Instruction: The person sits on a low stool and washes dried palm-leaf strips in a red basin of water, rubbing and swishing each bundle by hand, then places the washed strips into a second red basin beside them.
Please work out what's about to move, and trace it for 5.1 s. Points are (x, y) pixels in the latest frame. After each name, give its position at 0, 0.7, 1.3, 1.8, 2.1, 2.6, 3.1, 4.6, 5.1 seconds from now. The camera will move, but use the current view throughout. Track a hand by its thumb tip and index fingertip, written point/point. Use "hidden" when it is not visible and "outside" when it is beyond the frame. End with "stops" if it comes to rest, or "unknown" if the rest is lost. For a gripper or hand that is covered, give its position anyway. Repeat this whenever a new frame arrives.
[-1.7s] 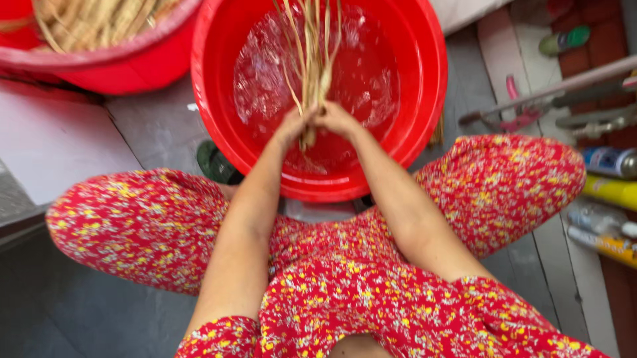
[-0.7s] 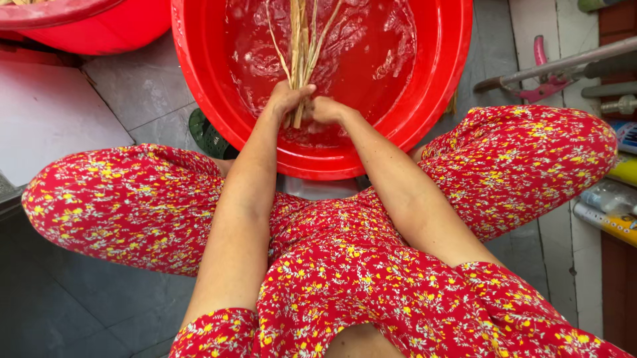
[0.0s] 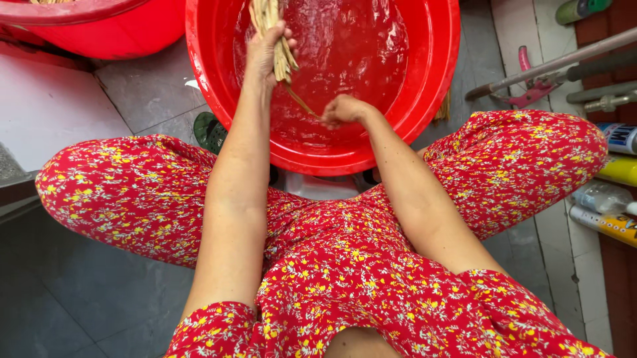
bundle of dried palm-leaf strips: (269, 30) (238, 25) (297, 40) (312, 44) (309, 58) (326, 47) (340, 43) (467, 74) hidden
left hand: (284, 18)/(285, 21) (253, 28)/(253, 31) (312, 68)/(312, 73) (310, 41)/(318, 52) (315, 72)/(314, 79) (332, 81)/(332, 83) (340, 79)/(330, 92) unknown

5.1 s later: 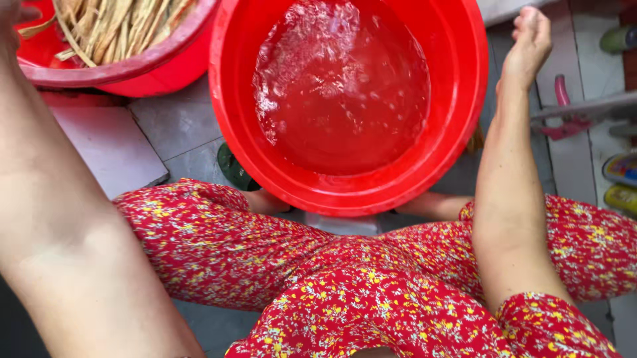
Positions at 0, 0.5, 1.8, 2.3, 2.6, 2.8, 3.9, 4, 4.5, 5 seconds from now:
bundle of dried palm-leaf strips: hidden hidden hidden hidden hidden (309, 92) (306, 13) (308, 9) (316, 20) (330, 21)
right hand: (533, 7)/(521, 5) (427, 21)/outside (421, 14)/outside (411, 6)/outside (405, 25)/(425, 7) (382, 67)/(383, 60) (307, 95)/(309, 96) (328, 89)/(323, 98) (318, 92)/(311, 92) (336, 86)/(335, 80)

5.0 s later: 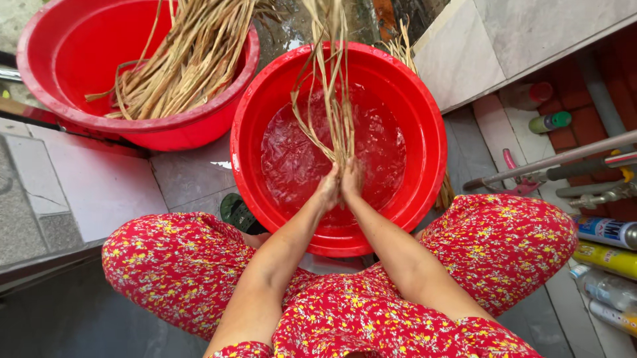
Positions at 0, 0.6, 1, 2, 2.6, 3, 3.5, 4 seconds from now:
bundle of dried palm-leaf strips: (336, 109) (331, 121) (318, 112) (344, 138) (305, 131) (318, 133) (330, 140) (347, 153)
left hand: (328, 152)/(347, 159) (335, 160)/(348, 171) (338, 177)/(324, 176) (326, 150)/(337, 155) (314, 143)/(331, 144) (316, 142)/(335, 143) (342, 161)/(335, 162) (338, 159)/(349, 169)
right hand: (339, 151)/(338, 148) (346, 160)/(347, 167) (319, 158)/(317, 163) (329, 147)/(327, 145) (309, 149)/(310, 141) (321, 148)/(318, 138) (337, 131)/(326, 141) (337, 148)/(336, 147)

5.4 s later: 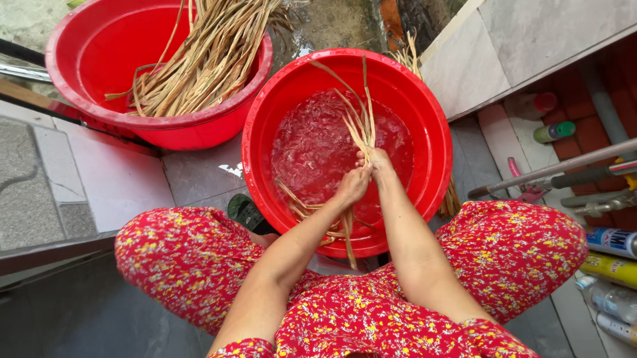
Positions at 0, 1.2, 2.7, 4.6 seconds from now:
bundle of dried palm-leaf strips: (360, 164) (374, 133) (385, 147) (363, 118)
left hand: (376, 162)/(375, 175) (380, 139)/(377, 141) (385, 144)/(385, 160) (323, 89)/(308, 87)
right hand: (364, 126)/(357, 130) (452, 88)/(410, 88) (438, 96)/(411, 99) (409, 119)/(383, 124)

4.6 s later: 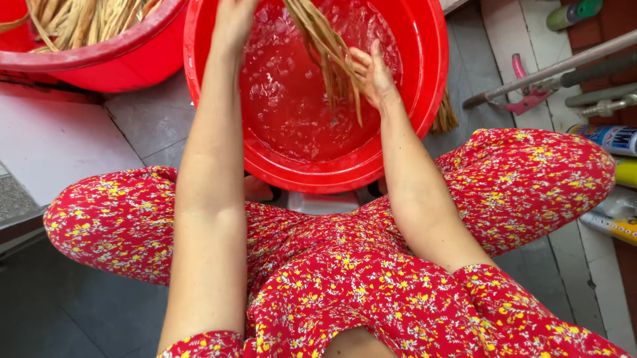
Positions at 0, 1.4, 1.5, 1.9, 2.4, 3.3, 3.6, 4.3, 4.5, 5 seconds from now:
bundle of dried palm-leaf strips: (320, 40) (307, 24) (300, 17) (307, 4) (286, 28) (290, 12) (263, 16) (285, 33) (312, 23) (331, 52)
left hand: (259, 3)/(242, 0) (306, 52)/(324, 63) (292, 49)/(315, 56) (308, 55)/(326, 60) (305, 68)/(308, 75) (296, 53)/(317, 56) (279, 56)/(303, 59) (311, 59)/(311, 66) (324, 89)/(318, 87) (301, 57)/(320, 76)
right hand: (377, 36)/(348, 44) (319, 57)/(312, 66) (301, 68)/(293, 83) (312, 70)/(304, 78) (292, 92)/(297, 79) (298, 48)/(294, 60) (286, 55)/(280, 61) (307, 48)/(315, 37) (302, 44)/(312, 27) (313, 54)/(311, 54)

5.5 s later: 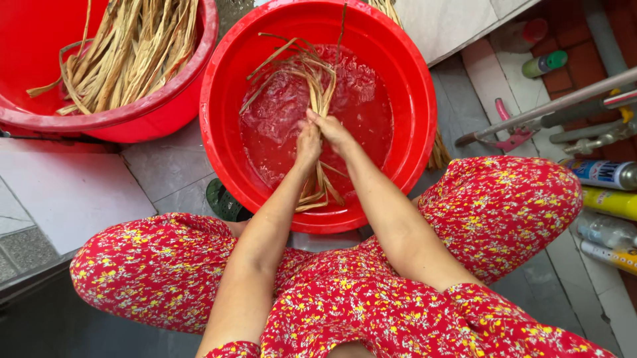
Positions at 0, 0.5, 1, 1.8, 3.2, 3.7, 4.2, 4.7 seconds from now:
bundle of dried palm-leaf strips: (317, 109) (382, 112) (309, 130) (314, 137) (304, 103) (321, 118) stops
left hand: (318, 113)/(328, 124) (385, 144)/(383, 141) (279, 102)/(259, 104) (318, 158)/(313, 159) (327, 175)/(324, 175) (312, 108)/(320, 106) (316, 108)/(320, 102) (312, 111)/(312, 114)
right hand: (308, 101)/(301, 109) (387, 30)/(378, 33) (351, 83)/(349, 76) (316, 156)/(315, 154) (313, 182)/(312, 178) (318, 119)/(314, 110) (326, 115)/(322, 110) (325, 122)/(321, 114)

